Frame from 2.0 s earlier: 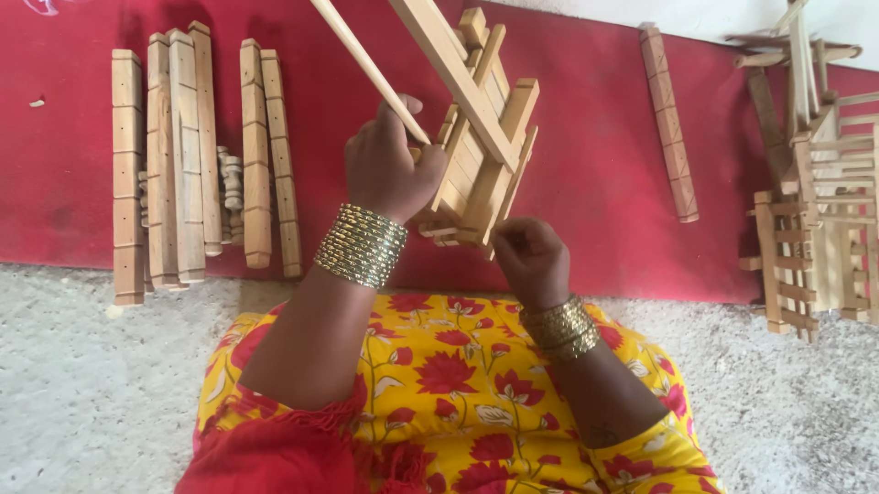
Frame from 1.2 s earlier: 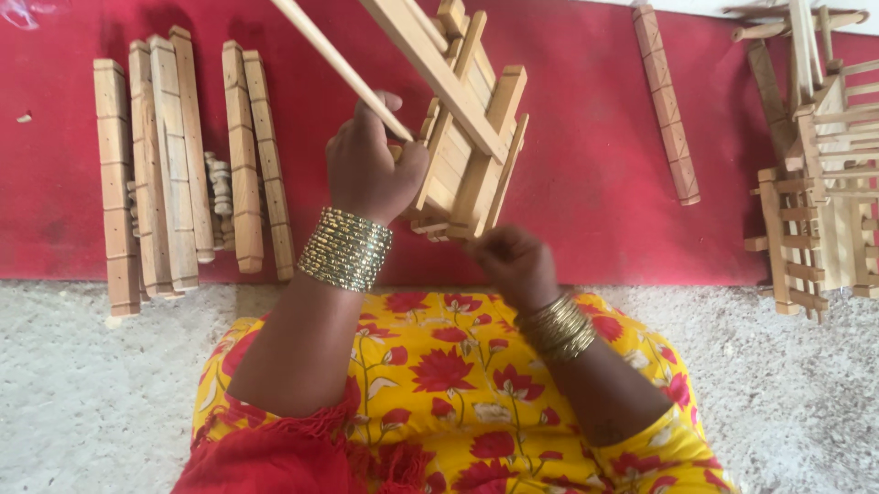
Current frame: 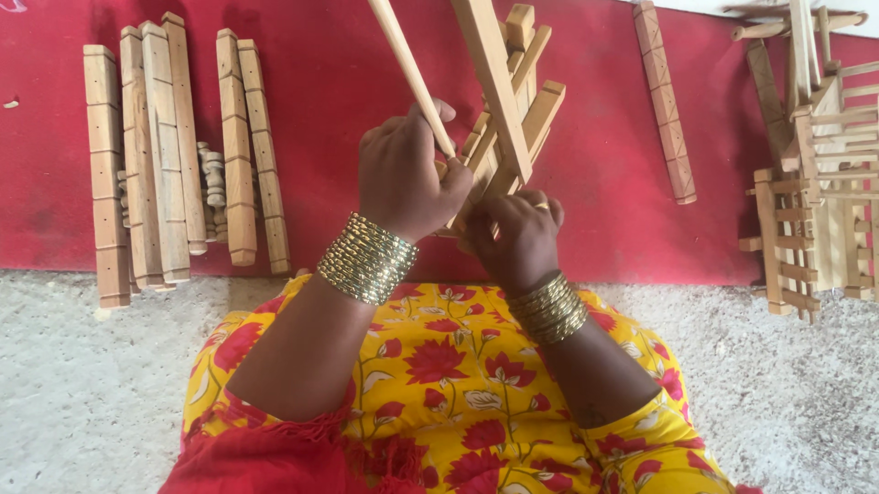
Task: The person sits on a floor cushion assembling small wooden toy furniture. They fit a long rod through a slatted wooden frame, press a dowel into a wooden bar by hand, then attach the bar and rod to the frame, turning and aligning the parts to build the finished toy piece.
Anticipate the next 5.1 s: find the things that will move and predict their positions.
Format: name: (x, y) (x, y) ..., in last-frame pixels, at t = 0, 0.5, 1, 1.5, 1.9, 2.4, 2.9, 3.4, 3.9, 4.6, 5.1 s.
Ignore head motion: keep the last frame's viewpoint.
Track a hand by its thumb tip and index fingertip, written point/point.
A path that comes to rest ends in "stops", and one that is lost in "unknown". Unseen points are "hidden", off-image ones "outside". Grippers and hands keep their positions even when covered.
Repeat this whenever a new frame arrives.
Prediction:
wooden toy cart with slatted sides, long poles and yoke: (503, 141) (490, 141) (476, 150) (455, 153) (448, 175) (426, 201) (415, 204) (405, 201) (413, 202) (431, 181) (433, 182)
left hand: (453, 160)/(447, 114) (437, 160)/(429, 119) (423, 169)/(414, 131) (399, 173)/(386, 136) (382, 197)/(375, 158) (364, 223)/(366, 191) (346, 229)/(347, 195) (340, 224)/(338, 195) (343, 221)/(344, 180) (369, 206)/(368, 168) (375, 197)/(369, 167)
right hand: (478, 212)/(480, 219) (468, 222)/(470, 224) (459, 205)/(454, 200) (436, 203)/(430, 207) (423, 239)/(420, 235) (482, 166)/(485, 163) (470, 168)/(475, 159) (443, 177)/(449, 173) (448, 179)/(450, 177) (470, 170)/(474, 165) (473, 176)/(471, 170)

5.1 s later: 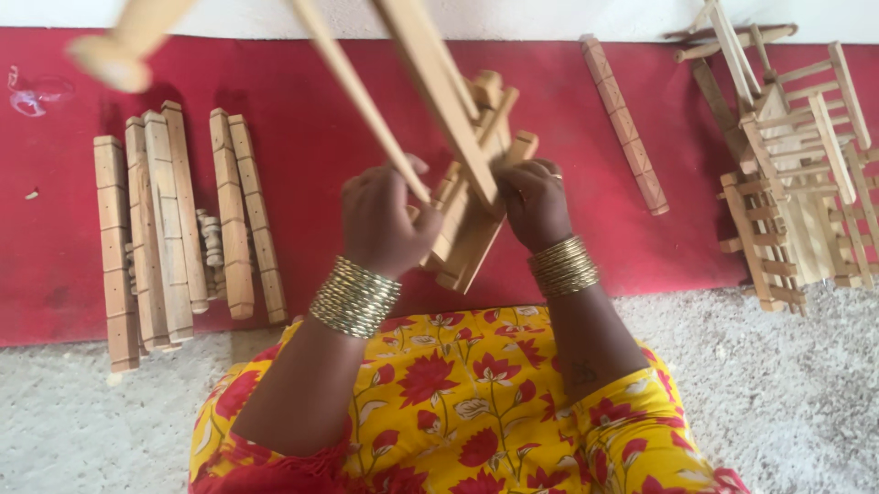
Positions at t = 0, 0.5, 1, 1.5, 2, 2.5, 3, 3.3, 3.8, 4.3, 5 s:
wooden toy cart with slatted sides, long poles and yoke: (471, 182) (472, 165) (498, 146) (521, 108) (512, 113) (504, 109) (458, 47) (509, 130) (495, 143) (484, 143) (479, 153)
left hand: (425, 197)/(419, 170) (432, 187)/(424, 155) (465, 180)/(454, 150) (521, 165)/(498, 155) (514, 182)/(495, 144) (501, 175)/(478, 156) (501, 185)/(486, 160) (493, 177)/(478, 139) (454, 141)/(447, 141) (438, 142)/(413, 111) (410, 132)/(392, 142)
right hand: (503, 177)/(500, 173) (502, 169)/(502, 165) (498, 185)/(514, 139) (529, 147)/(571, 54) (525, 145)/(564, 56) (482, 132)/(540, 66) outside (523, 145)/(533, 108) (505, 196)/(495, 191) (487, 201)/(480, 201) (559, 156)/(552, 143)

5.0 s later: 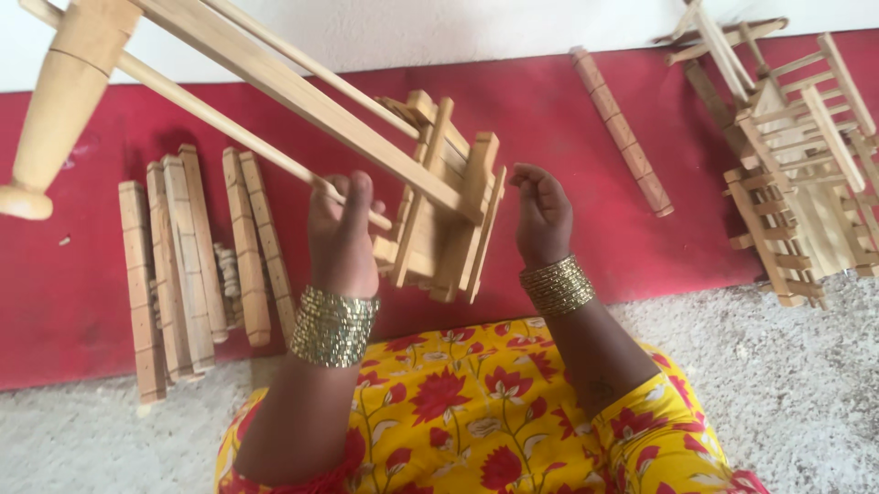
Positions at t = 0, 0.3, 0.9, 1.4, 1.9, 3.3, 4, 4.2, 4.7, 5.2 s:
wooden toy cart with slatted sides, long poles and yoke: (433, 192) (450, 207) (402, 235) (391, 241) (364, 225) (356, 224) (106, 365) (79, 382) (82, 372) (94, 368)
left hand: (361, 180)/(350, 188) (408, 221)/(385, 208) (314, 201)/(268, 185) (337, 220)/(278, 205) (316, 222)/(240, 179) (356, 263)/(349, 253) (47, 478)/(62, 422) (39, 475)/(47, 429) (85, 462)/(88, 430) (84, 464)/(101, 428)
right hand: (524, 183)/(516, 171) (544, 165)/(540, 152) (485, 226)/(479, 222) (473, 245)/(467, 235) (480, 225)/(478, 223) (482, 264)/(471, 256) (152, 343)/(140, 344) (119, 348)/(110, 343) (104, 368)/(74, 359) (279, 338)/(269, 310)

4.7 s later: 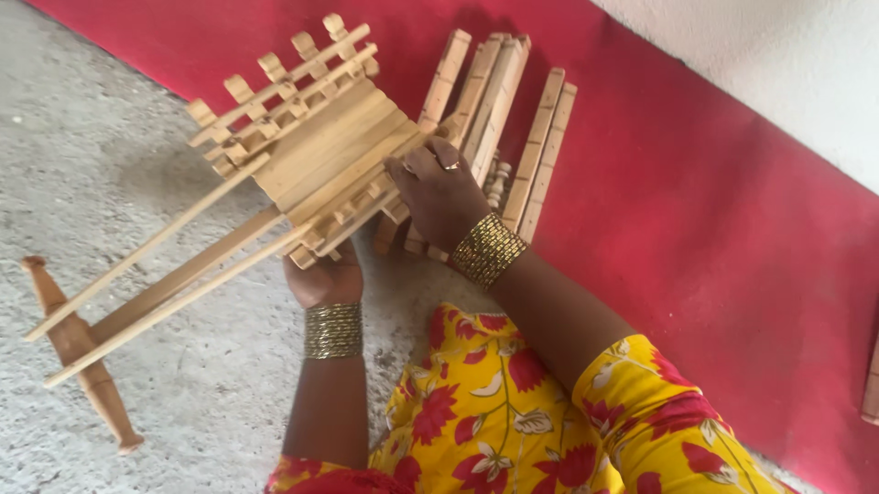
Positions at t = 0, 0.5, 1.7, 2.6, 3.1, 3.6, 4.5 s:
wooden toy cart with slatted sides, long poles and yoke: (323, 158) (324, 159) (309, 128) stops
grooved square wooden bar: (874, 377) (874, 377) (874, 377) (878, 304) (799, 308) (736, 305) (729, 350)
left hand: (285, 241)/(303, 215) (292, 244)/(317, 222) (771, 373)/(770, 360) (861, 359)/(839, 356) (762, 326)/(751, 340) (677, 344)/(679, 346) (677, 356)/(669, 374)
right hand: (406, 187)/(390, 159) (550, 276)/(563, 246) (820, 388)/(811, 366) (812, 359)/(800, 374) (784, 343)/(770, 325) (805, 345)/(757, 311) (721, 388)/(668, 345)

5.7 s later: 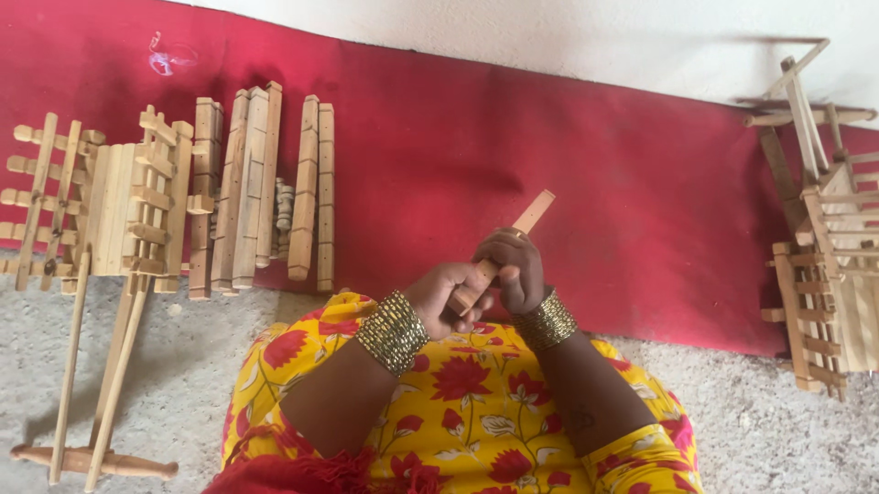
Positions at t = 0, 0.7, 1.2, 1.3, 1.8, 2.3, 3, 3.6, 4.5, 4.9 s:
grooved square wooden bar: (503, 250) (508, 250) (494, 241) (494, 238) (495, 236) (497, 232) (500, 220) (519, 236) (510, 247) (484, 226)
left hand: (484, 284)/(495, 282) (475, 293)/(488, 280) (443, 218)/(460, 238) (437, 212)/(455, 236) (455, 241)/(455, 222) (448, 231)/(460, 231) (433, 227)/(442, 213) (458, 249)/(456, 234) (421, 282)/(422, 273) (460, 308)/(454, 238)
right hand: (513, 265)/(484, 260) (499, 257)/(483, 247) (494, 226)/(477, 234) (479, 242)/(465, 238) (522, 204)/(500, 217) (509, 210)/(500, 219) (591, 195)/(575, 202) (461, 239)/(472, 231) (541, 196)/(535, 202) (470, 217)/(479, 193)

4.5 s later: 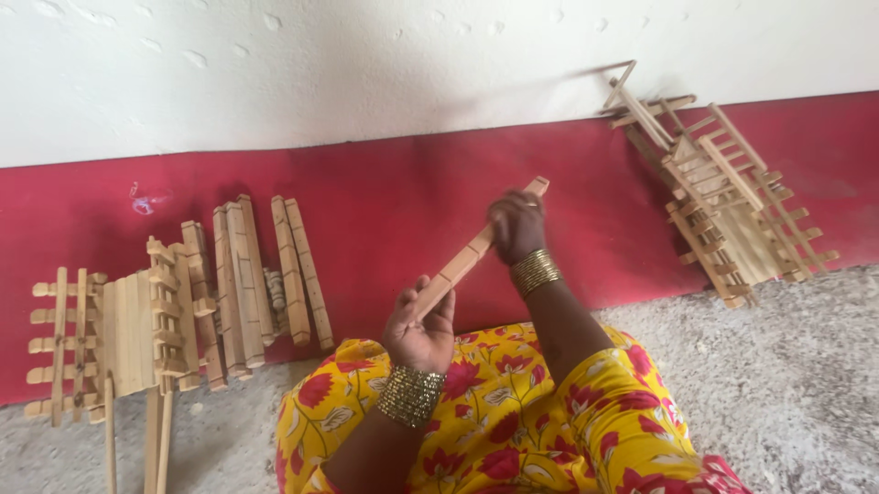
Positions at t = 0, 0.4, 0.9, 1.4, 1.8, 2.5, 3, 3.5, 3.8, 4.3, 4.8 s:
grooved square wooden bar: (474, 251) (452, 246) (513, 237) (462, 256) (439, 251) (438, 248) (427, 245) (447, 260) (435, 250) (489, 268) (441, 246)
left hand: (416, 300)/(415, 293) (453, 315)/(431, 265) (497, 337)/(482, 296) (448, 276)/(468, 278) (433, 264)/(453, 267) (434, 274)/(451, 263) (422, 270)/(442, 274) (437, 275)/(455, 280) (424, 269)/(445, 276) (465, 288)/(486, 308) (440, 266)/(461, 269)
right hand: (485, 211)/(483, 218) (438, 246)/(439, 226) (511, 192)/(516, 194) (449, 259)/(468, 244) (413, 274)/(443, 236) (422, 291)/(440, 248) (414, 338)/(433, 282) (423, 263)/(445, 227) (417, 299)/(440, 263) (497, 171)/(504, 165) (438, 288)/(439, 265)

